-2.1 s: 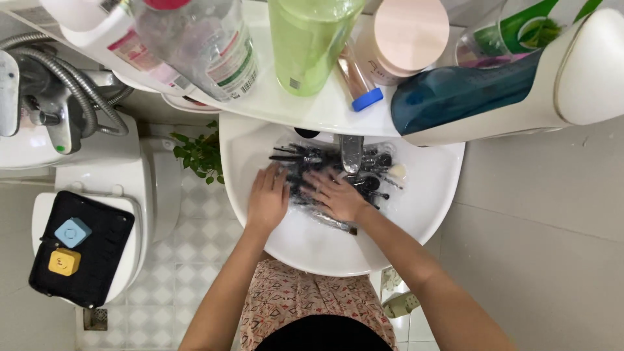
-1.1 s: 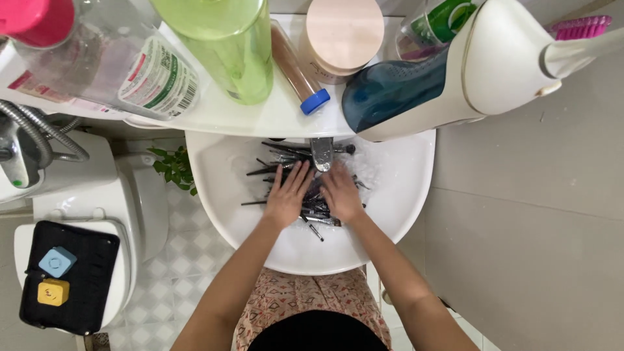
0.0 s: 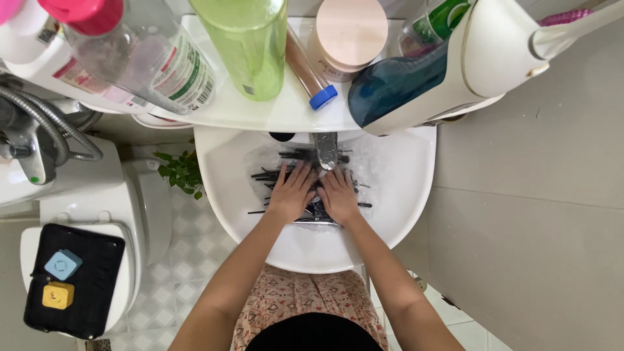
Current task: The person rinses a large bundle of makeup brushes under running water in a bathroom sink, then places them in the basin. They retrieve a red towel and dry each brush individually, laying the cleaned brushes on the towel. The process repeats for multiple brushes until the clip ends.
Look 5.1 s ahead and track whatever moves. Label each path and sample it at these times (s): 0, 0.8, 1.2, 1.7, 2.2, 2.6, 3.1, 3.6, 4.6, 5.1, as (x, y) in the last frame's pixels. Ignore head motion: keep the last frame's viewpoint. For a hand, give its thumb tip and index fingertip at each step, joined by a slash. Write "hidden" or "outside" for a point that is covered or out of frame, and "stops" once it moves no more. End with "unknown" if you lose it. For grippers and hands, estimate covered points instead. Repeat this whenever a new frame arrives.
bundle of black makeup brushes: (307, 185) (306, 188) (311, 184) (335, 186) (296, 199) stops
left hand: (313, 192)/(312, 170) (309, 199)/(306, 176) (312, 190)/(313, 172) (359, 144)/(377, 120) (328, 239)/(341, 218) (205, 313)/(209, 284) outside outside outside outside
right hand: (320, 190)/(322, 176) (314, 198)/(321, 179) (325, 196)/(332, 174) (378, 212)/(378, 186) (367, 227)/(372, 227) (306, 253)/(297, 234) (261, 238)/(258, 214) (168, 218)/(158, 208) outside outside

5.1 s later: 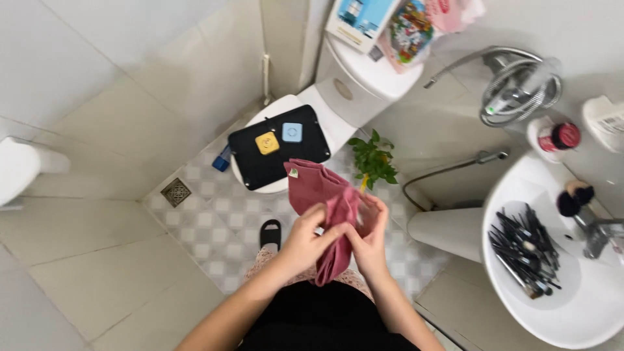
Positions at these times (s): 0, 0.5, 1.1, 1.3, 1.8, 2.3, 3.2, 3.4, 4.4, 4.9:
red towel: (324, 214) (364, 226) (316, 185) (302, 150) (295, 131) (298, 143) (290, 140) stops
slim silver makeup brush: (514, 276) (514, 276) (514, 276) (514, 276) hidden hidden hidden (474, 241) outside (618, 312)
left hand: (346, 228)/(346, 217) (336, 211)/(333, 213) (267, 174)/(269, 174) (254, 141)/(255, 141) (260, 179)/(253, 176) (298, 180)/(296, 174) (450, 249)/(456, 249) (464, 246)/(466, 241) outside (536, 251)/(536, 242)
right hand: (342, 222)/(363, 198) (395, 216)/(388, 213) (366, 178)/(361, 179) (361, 145)/(358, 142) (345, 175)/(353, 174) (404, 237)/(399, 232) (504, 305)/(508, 289) (514, 312)/(511, 300) (556, 316)/(541, 301) outside

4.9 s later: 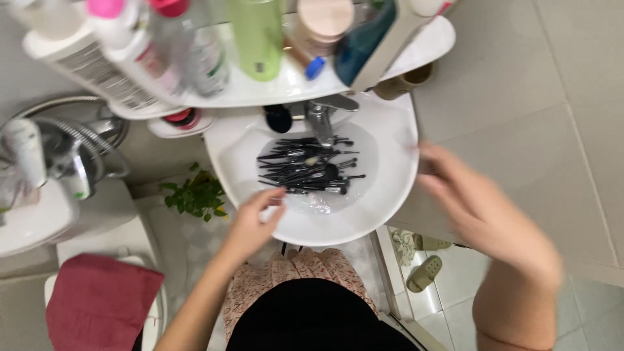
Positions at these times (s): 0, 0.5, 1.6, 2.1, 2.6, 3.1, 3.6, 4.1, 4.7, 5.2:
slim silver makeup brush: (380, 168) (372, 189) (314, 225) (265, 259) (277, 249) (212, 273) (119, 336) (105, 321) (99, 325) (99, 325)
left hand: (286, 208)/(286, 189) (248, 234)/(251, 218) (258, 254)/(259, 240) (284, 266)/(284, 281) (292, 257)/(288, 276) (250, 276)/(246, 294) (173, 314)/(180, 311) (168, 299)/(152, 315) (209, 288)/(208, 285) (263, 256)/(264, 248)
right hand: (422, 179)/(410, 148) (386, 194)/(378, 183) (326, 220)/(322, 215) (304, 217)/(292, 225) (317, 206)/(307, 211) (374, 177)/(363, 179) (312, 205)/(314, 199) (370, 189)/(375, 182) (369, 209)/(371, 202) (333, 218)/(334, 211)

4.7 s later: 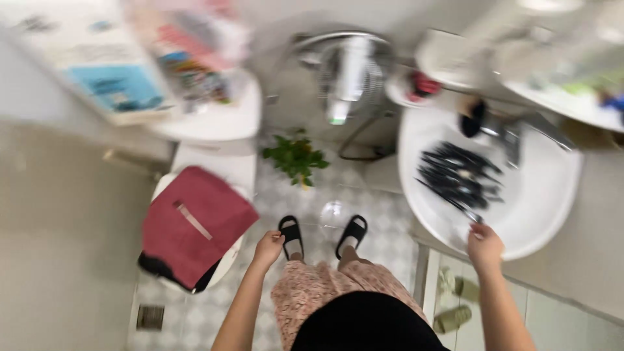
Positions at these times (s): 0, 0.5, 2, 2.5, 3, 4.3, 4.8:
black makeup brush with silver ferrule: (453, 203) (444, 212) (546, 219) (562, 209) (515, 223) (202, 244) (180, 230)
left hand: (283, 236)/(278, 233) (393, 229)/(389, 222) (485, 225)/(465, 231) (484, 212)/(463, 209) (448, 223)/(432, 223) (227, 242)/(224, 245) (211, 236)/(197, 234)
right hand: (472, 230)/(474, 225) (440, 224)/(441, 218) (531, 201)/(510, 199) (497, 225)/(481, 217) (461, 220)/(450, 215) unknown

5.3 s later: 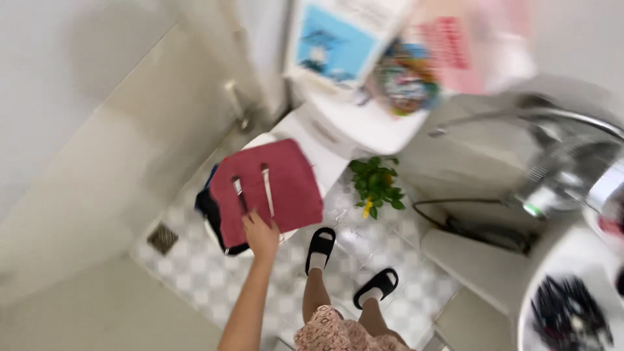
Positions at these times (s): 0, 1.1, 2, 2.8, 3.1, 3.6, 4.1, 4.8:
black makeup brush with silver ferrule: (241, 198) (241, 212) stops
left hand: (273, 220)/(257, 209) outside/(526, 339) outside outside outside outside outside outside/(532, 345)

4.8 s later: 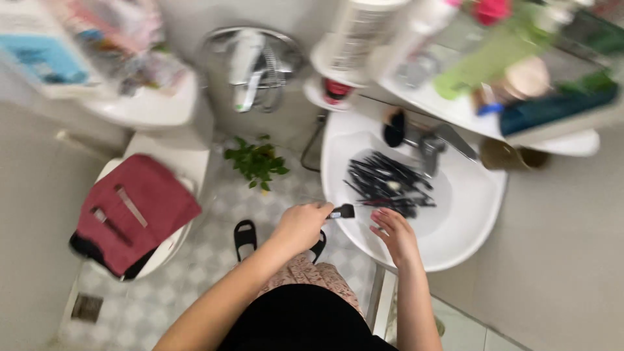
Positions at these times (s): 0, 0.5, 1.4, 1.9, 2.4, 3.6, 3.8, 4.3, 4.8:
thick black makeup brush: (337, 212) (172, 232) (139, 209) (129, 219) stops
white-bristled makeup brush: (393, 185) (393, 185) (393, 185) (393, 185) (393, 185) (419, 214) (417, 217) (411, 216) (445, 202)
left hand: (319, 223)/(327, 211) (183, 237)/(178, 237) (166, 219)/(155, 209) (212, 219)/(210, 211) (360, 211)/(364, 207) (409, 222)/(409, 215) (408, 226)/(411, 218) (400, 227)/(406, 221) (414, 211)/(416, 213)
right hand: (391, 215)/(384, 210) (405, 196)/(405, 195) unknown

